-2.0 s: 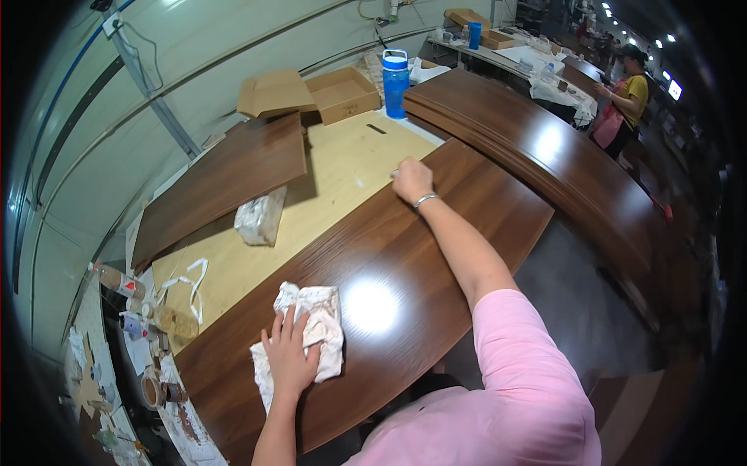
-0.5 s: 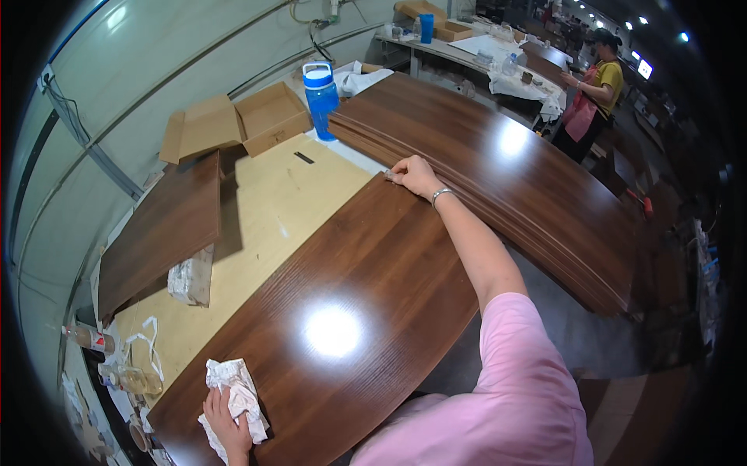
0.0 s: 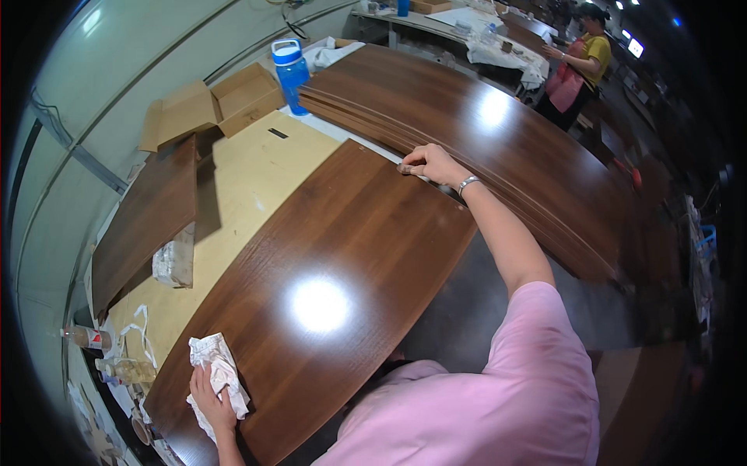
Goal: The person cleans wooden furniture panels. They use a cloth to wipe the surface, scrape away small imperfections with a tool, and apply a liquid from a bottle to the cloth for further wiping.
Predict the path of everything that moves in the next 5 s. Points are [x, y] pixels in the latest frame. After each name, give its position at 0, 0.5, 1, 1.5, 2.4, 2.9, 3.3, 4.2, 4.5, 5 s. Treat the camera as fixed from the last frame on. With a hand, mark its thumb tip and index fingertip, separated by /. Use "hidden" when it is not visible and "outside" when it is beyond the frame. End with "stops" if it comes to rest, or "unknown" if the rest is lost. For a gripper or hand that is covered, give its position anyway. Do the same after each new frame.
white wiping cloth: [217, 380] [213, 378] [210, 374] [211, 374] [212, 373] [213, 373] [216, 373] [162, 378] stops
small sanding block: [405, 169] [494, 241] [484, 213] [418, 321] [488, 218] [453, 267] [358, 385] outside outside outside
left hand: [225, 391]/[209, 368] [216, 385]/[203, 365] stops
right hand: [411, 172]/[403, 165] [494, 246]/[492, 238] [481, 217]/[483, 209] [413, 326]/[412, 314] [485, 221]/[486, 212] [451, 269]/[452, 255] [359, 389]/[354, 379] outside outside outside

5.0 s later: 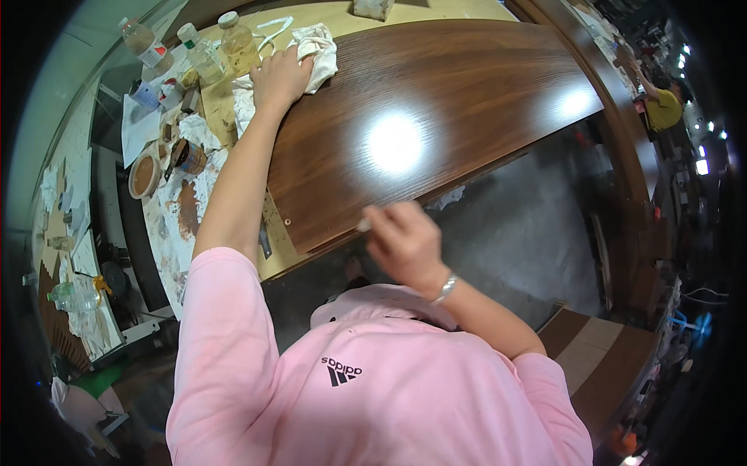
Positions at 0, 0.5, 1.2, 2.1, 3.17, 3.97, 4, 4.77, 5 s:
white wiping cloth: [289, 70] [328, 91] [335, 178] [277, 174] [293, 188] [341, 179] [345, 178] [262, 251] [264, 245]
small sanding block: [364, 225] [533, 111] [507, 86] stops
left hand: [309, 60]/[292, 49] [354, 87]/[350, 67] [350, 183]/[353, 158] [323, 195]/[289, 157] [354, 218]/[322, 172] [382, 206]/[372, 165] [390, 205]/[384, 168] [261, 217]/[258, 216] [270, 216]/[264, 219]
right hand: [378, 232]/[373, 212] [526, 114]/[528, 109] [505, 88]/[501, 85] stops

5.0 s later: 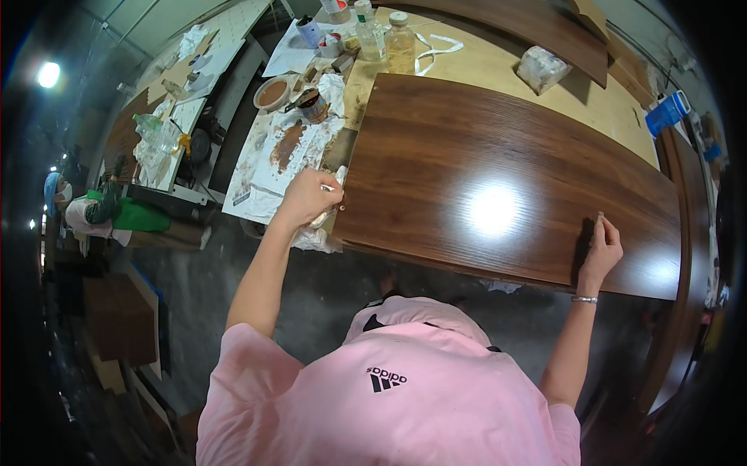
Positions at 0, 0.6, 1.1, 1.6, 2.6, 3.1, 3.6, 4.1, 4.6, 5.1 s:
white wiping cloth: [321, 211] [317, 216] [316, 216] [317, 218] [428, 197] [421, 201] [483, 180] [505, 176] stops
small sanding block: [600, 217] [600, 216] [600, 216] [600, 216] [557, 209] [390, 183] [279, 175] stops
thin metal scraper blade: hidden hidden hidden hidden [329, 200] [329, 200] [329, 200] [337, 195] [343, 208] [342, 202]
left hand: [340, 194]/[335, 194] [335, 194]/[330, 194] [335, 194]/[332, 195] [341, 202]/[337, 199] [486, 239]/[491, 214] [344, 188]/[343, 177] [320, 174]/[317, 168] [334, 201]/[331, 194] [327, 220]/[339, 209] [324, 219]/[338, 205]
right hand: [599, 218]/[597, 216] [600, 218]/[598, 216] [600, 217]/[597, 216] [599, 218]/[597, 215] [567, 217]/[566, 198] [429, 227]/[437, 174] [478, 198]/[478, 176] [500, 192]/[505, 171] [496, 192]/[502, 172] [493, 192]/[500, 171]

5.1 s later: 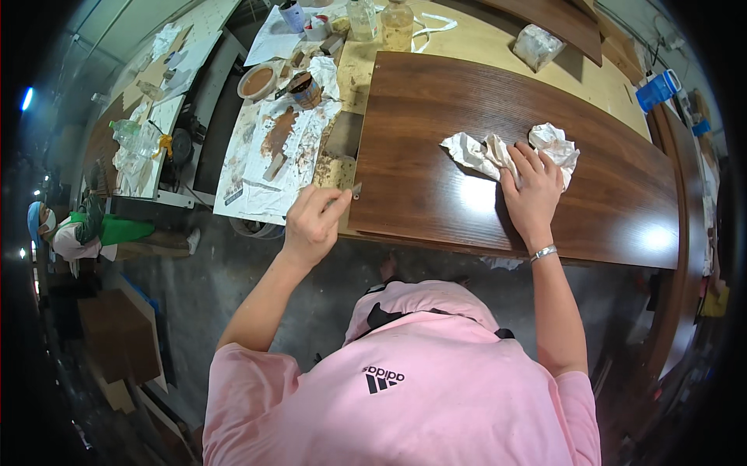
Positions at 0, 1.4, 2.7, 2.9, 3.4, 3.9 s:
thin metal scraper blade: [354, 191] [345, 184] [325, 178] [344, 180] [378, 104] [376, 93]
left hand: [332, 211]/[348, 195] [331, 191]/[339, 180] [319, 187]/[321, 176] [337, 185]/[339, 175] [361, 114]/[373, 107] [359, 103]/[370, 99]

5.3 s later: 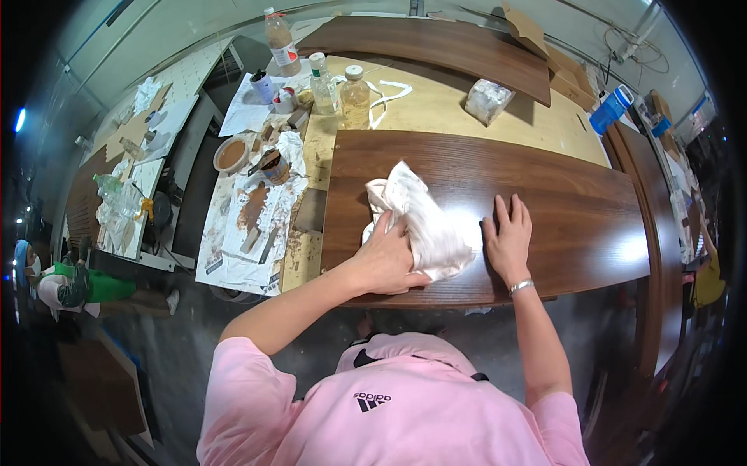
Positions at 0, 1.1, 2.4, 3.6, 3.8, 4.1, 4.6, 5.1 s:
white wiping cloth: [420, 225] [359, 245] [441, 235] [557, 171] [618, 195] [574, 179] [590, 188] [598, 202]
left hand: [427, 274]/[424, 239] [332, 276]/[363, 257] [390, 195]/[388, 174] [341, 182]/[343, 159] [327, 178]/[328, 156] [347, 169]/[317, 160] unknown
right hand: [487, 220]/[500, 200] [480, 219]/[490, 199] [437, 230]/[455, 195] [536, 165]/[551, 149] [603, 181]/[617, 178] [559, 187]/[571, 162] [575, 189]/[585, 169] [587, 203]/[591, 189]

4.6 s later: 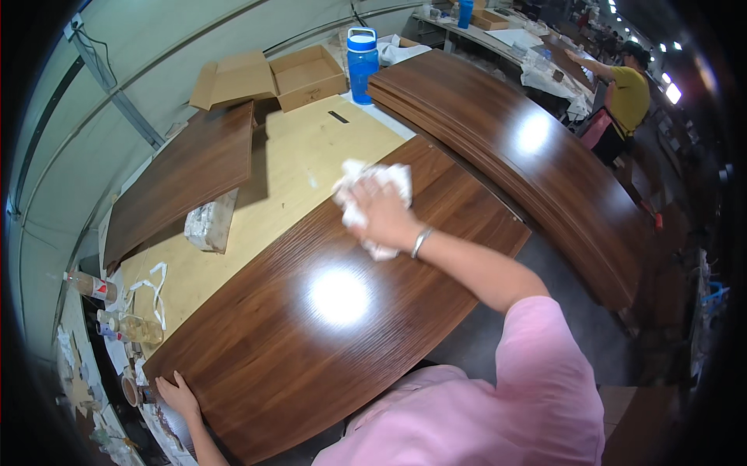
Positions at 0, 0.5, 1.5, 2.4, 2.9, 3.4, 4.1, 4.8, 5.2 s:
white wiping cloth: [375, 204] [391, 216] [414, 231] [439, 276] [435, 280] [432, 285] [430, 286] [420, 319] [414, 319]
thin metal scraper blade: hidden hidden hidden [281, 272] [394, 180] [398, 164] [451, 171] [497, 247] [504, 216]
right hand: [352, 226]/[354, 187] [375, 233]/[370, 209] [394, 226]/[389, 200] [412, 294]/[421, 266] [407, 307]/[416, 274] [405, 313]/[412, 279] [403, 314]/[411, 281] [401, 361]/[400, 337] [398, 360]/[397, 334]

